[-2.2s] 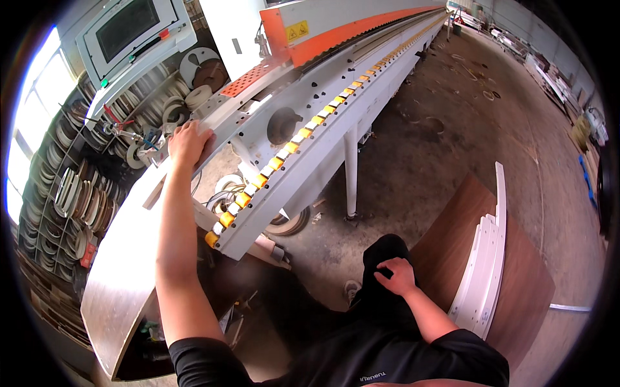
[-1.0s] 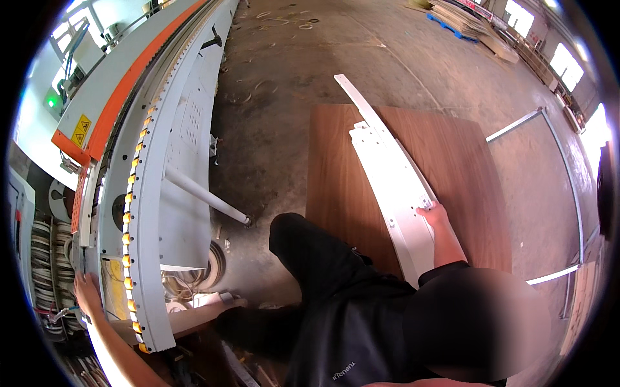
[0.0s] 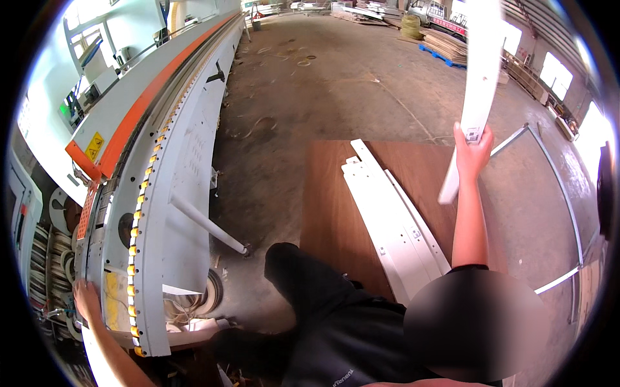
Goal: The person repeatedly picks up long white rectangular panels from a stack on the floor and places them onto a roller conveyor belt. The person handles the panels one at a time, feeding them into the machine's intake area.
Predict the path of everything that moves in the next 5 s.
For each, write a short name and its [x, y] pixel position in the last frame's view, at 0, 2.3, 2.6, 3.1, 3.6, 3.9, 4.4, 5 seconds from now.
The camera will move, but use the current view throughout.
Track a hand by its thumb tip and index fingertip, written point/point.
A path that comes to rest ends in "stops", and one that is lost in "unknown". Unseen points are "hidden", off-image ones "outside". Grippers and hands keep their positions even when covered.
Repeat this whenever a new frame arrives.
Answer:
long white panel: [476, 116] [113, 313] [91, 348] [82, 315] [82, 301] [80, 296] [85, 282] [82, 284]
left hand: [87, 285]/[82, 281] [136, 357]/[121, 342] [109, 360]/[101, 352] [92, 307]/[92, 309] [88, 284]/[90, 289] [88, 281]/[76, 278] [93, 252]/[80, 254] [91, 268]/[78, 269]
right hand: [457, 126]/[480, 125] [231, 274]/[221, 269] [276, 268]/[278, 271] [278, 274]/[285, 273] [275, 282]/[280, 279] [276, 273]/[281, 271] [278, 281]/[283, 279] [278, 269]/[282, 268]

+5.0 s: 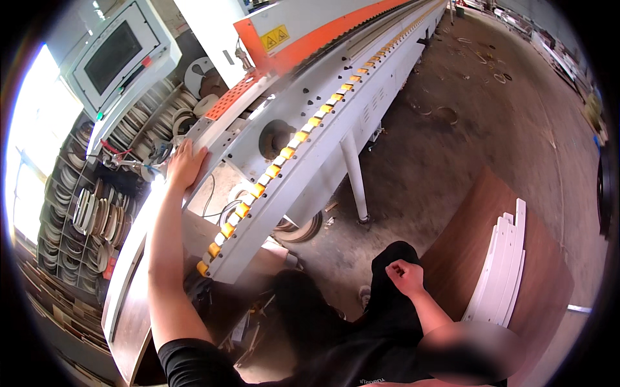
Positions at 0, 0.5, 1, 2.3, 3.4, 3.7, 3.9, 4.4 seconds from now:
long white panel: [182, 163] [168, 191] [180, 175] [214, 135] hidden hidden hidden hidden
long white panel: [514, 264] [514, 264] [514, 264] [514, 264] [514, 264] [502, 312] [501, 314] [507, 318]
left hand: [204, 149]/[188, 140] [182, 186]/[160, 179] [178, 184]/[162, 179] [180, 183]/[163, 181] [165, 178]/[158, 169] [162, 177]/[157, 170] [162, 175]/[157, 167] [165, 182]/[159, 174]
right hand: [388, 268]/[391, 268] [391, 270]/[395, 269] [387, 268]/[392, 268] [388, 269]/[393, 269] [479, 303]/[487, 302] [493, 325]/[500, 328] [490, 324]/[498, 327] [493, 332]/[504, 330]

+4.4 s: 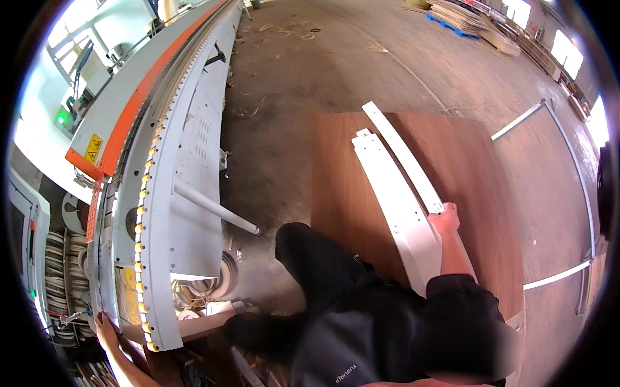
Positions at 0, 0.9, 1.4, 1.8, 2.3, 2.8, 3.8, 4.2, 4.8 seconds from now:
long white panel: [431, 198] [258, 287] [153, 300] [118, 349] [115, 338] [107, 322] [102, 292] [104, 296] [103, 283]
left hand: [102, 316]/[96, 314] [271, 290]/[267, 276] [161, 360]/[144, 353] outside/[133, 386] [122, 337]/[114, 333] [110, 311]/[110, 313] [105, 268]/[101, 270] stops
right hand: [434, 217]/[443, 207] [303, 265]/[288, 248] [275, 281]/[266, 269] [286, 274]/[287, 272] [294, 271]/[300, 266] [294, 267]/[299, 265] [292, 266]/[298, 264] stops

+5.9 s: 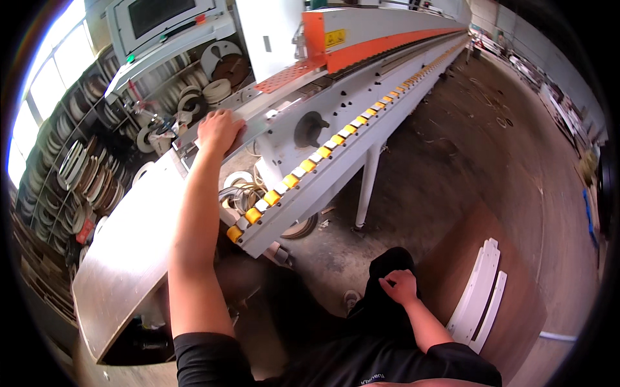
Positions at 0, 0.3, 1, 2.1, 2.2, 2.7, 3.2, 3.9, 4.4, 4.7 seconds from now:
long white panel: [266, 99] [290, 86] hidden hidden hidden hidden hidden hidden hidden hidden
long white panel: [492, 311] [492, 311] [479, 346] [472, 357] [472, 359] [520, 338] [559, 329] [485, 313] [323, 195] [217, 156]
left hand: [242, 124]/[230, 118] [234, 123]/[225, 124] [211, 119]/[206, 111] [211, 122]/[207, 120] [216, 120]/[211, 118] [211, 123]/[208, 121] [216, 126]/[213, 118] [432, 308]/[456, 299] [251, 224]/[254, 200] [184, 193]/[187, 175]
right hand: [381, 281]/[387, 283] [381, 283]/[386, 285] [465, 352]/[476, 354] [461, 364]/[467, 365] [457, 368]/[464, 368] [511, 343]/[524, 338] [543, 308]/[553, 308] [468, 300]/[465, 269] [401, 287]/[401, 274] [393, 288]/[392, 288]

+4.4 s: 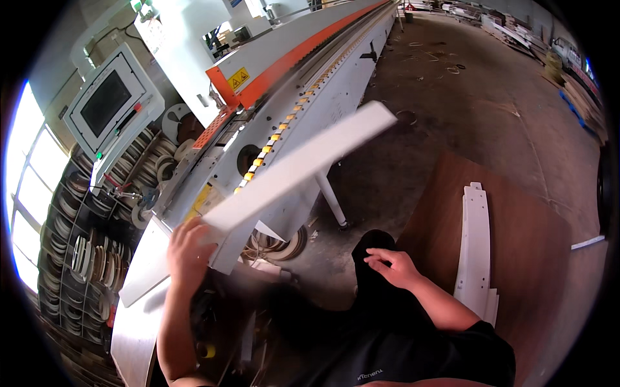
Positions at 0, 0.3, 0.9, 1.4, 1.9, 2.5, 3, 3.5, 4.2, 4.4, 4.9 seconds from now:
long white panel: [237, 208] [179, 209] [171, 209] [169, 203] [171, 199] [189, 176] [177, 198] [186, 181] [221, 135] [223, 131] hidden
left hand: [212, 248]/[205, 229] [170, 244]/[167, 230] [172, 218]/[170, 214] [172, 208]/[170, 209] [176, 201]/[171, 205] [195, 175]/[191, 176] [159, 235]/[159, 228] [169, 215]/[167, 214] [197, 170]/[196, 170] [192, 178]/[192, 178] [183, 177]/[182, 180]
right hand: [370, 264]/[368, 252] [373, 267]/[373, 268] [368, 272]/[371, 266] [368, 268]/[372, 264] [365, 269]/[368, 265] [372, 265]/[376, 262] [374, 263]/[376, 261] [369, 265]/[371, 263] [372, 265]/[374, 261] [400, 262]/[403, 255] [443, 335]/[475, 315]

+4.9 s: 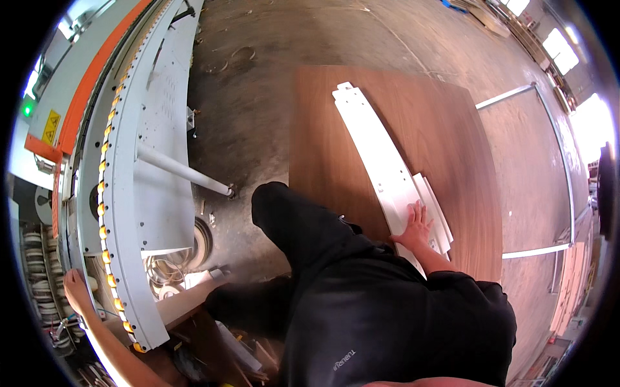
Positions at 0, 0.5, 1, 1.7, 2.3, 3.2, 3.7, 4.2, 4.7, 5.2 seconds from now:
long white panel: [390, 174] [387, 163] [393, 150] [381, 121] [467, 59] [241, 251] [97, 281] [91, 310] [83, 306] [84, 309]
left hand: [73, 272]/[74, 274] [74, 275]/[75, 276] [74, 274]/[75, 275] [75, 276]/[75, 275] [77, 273]/[78, 273] [244, 281]/[244, 257] [121, 330]/[100, 316] [102, 330]/[95, 323] [89, 315]/[86, 311] [91, 320]/[87, 315]
right hand: [393, 238]/[412, 205] [395, 220]/[408, 191] [392, 164]/[403, 155] [387, 131]/[394, 120] [434, 65]/[462, 53] [281, 268]/[256, 208] [275, 235]/[262, 209] [285, 234]/[273, 213] [285, 231]/[276, 213] [283, 226]/[276, 213]

